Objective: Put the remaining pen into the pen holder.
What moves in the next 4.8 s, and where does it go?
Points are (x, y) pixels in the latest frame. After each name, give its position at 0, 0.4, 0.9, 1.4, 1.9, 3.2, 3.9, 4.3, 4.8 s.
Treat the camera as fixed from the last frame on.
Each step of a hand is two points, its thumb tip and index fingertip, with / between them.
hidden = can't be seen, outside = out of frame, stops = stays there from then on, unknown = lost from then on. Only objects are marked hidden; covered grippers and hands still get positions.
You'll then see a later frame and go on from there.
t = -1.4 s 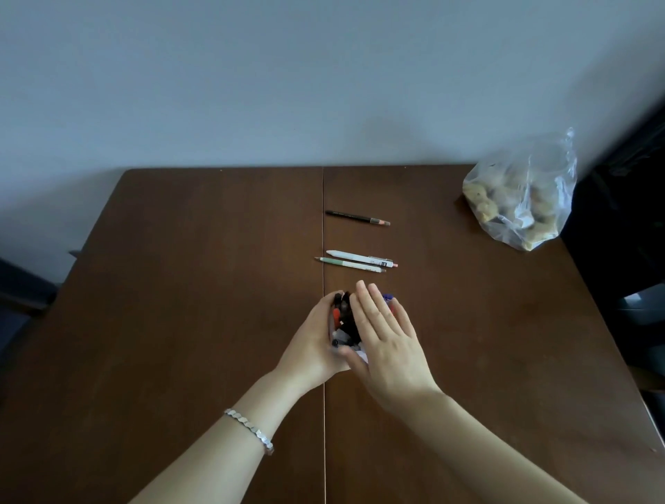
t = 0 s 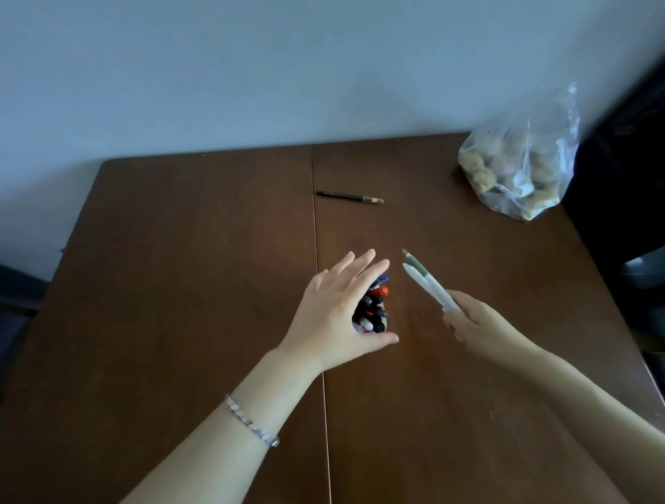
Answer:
white and red pen holder: (368, 310) (368, 310) (368, 310) (368, 310) (368, 310) (341, 301) (350, 313) stops
pair of white pens: (432, 286) (449, 319) (396, 311) (386, 301) hidden hidden hidden hidden hidden
black pencil: (350, 197) (350, 197) (350, 197) (350, 197) (350, 197) (360, 226) (368, 287) hidden hidden
left hand: (399, 338)/(388, 259) (357, 293)/(364, 289) (358, 291)/(363, 289) (360, 293)/(368, 285) (357, 315)/(340, 267) (349, 344)/(345, 272) (351, 343)/(350, 273) (354, 341)/(347, 273) (351, 340)/(344, 271)
right hand: (445, 309)/(432, 312) (469, 322)/(453, 336) (404, 303)/(414, 326) (392, 271)/(381, 280) (374, 302)/(369, 261) (378, 234)/(374, 224) (370, 276)/(370, 281) (368, 264)/(359, 237) (365, 281)/(356, 266)

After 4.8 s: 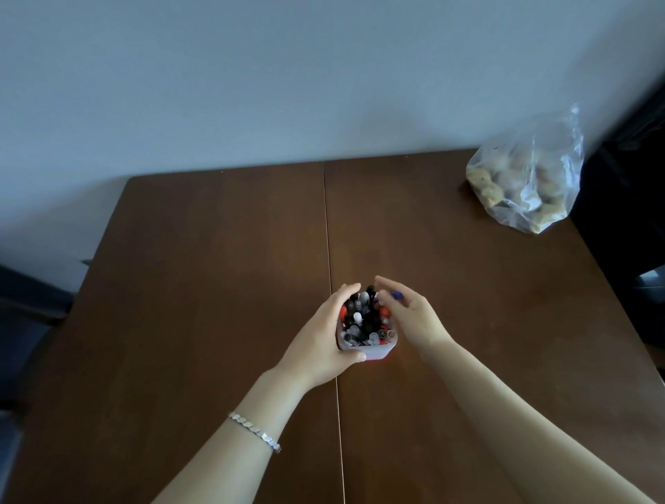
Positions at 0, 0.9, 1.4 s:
white and red pen holder: (367, 325) (276, 341) (224, 329)
left hand: (366, 350)/(359, 283) (280, 359)/(263, 286) (222, 349)/(217, 275)
right hand: (379, 293)/(370, 278) (381, 347)/(374, 336) (382, 387)/(374, 374)

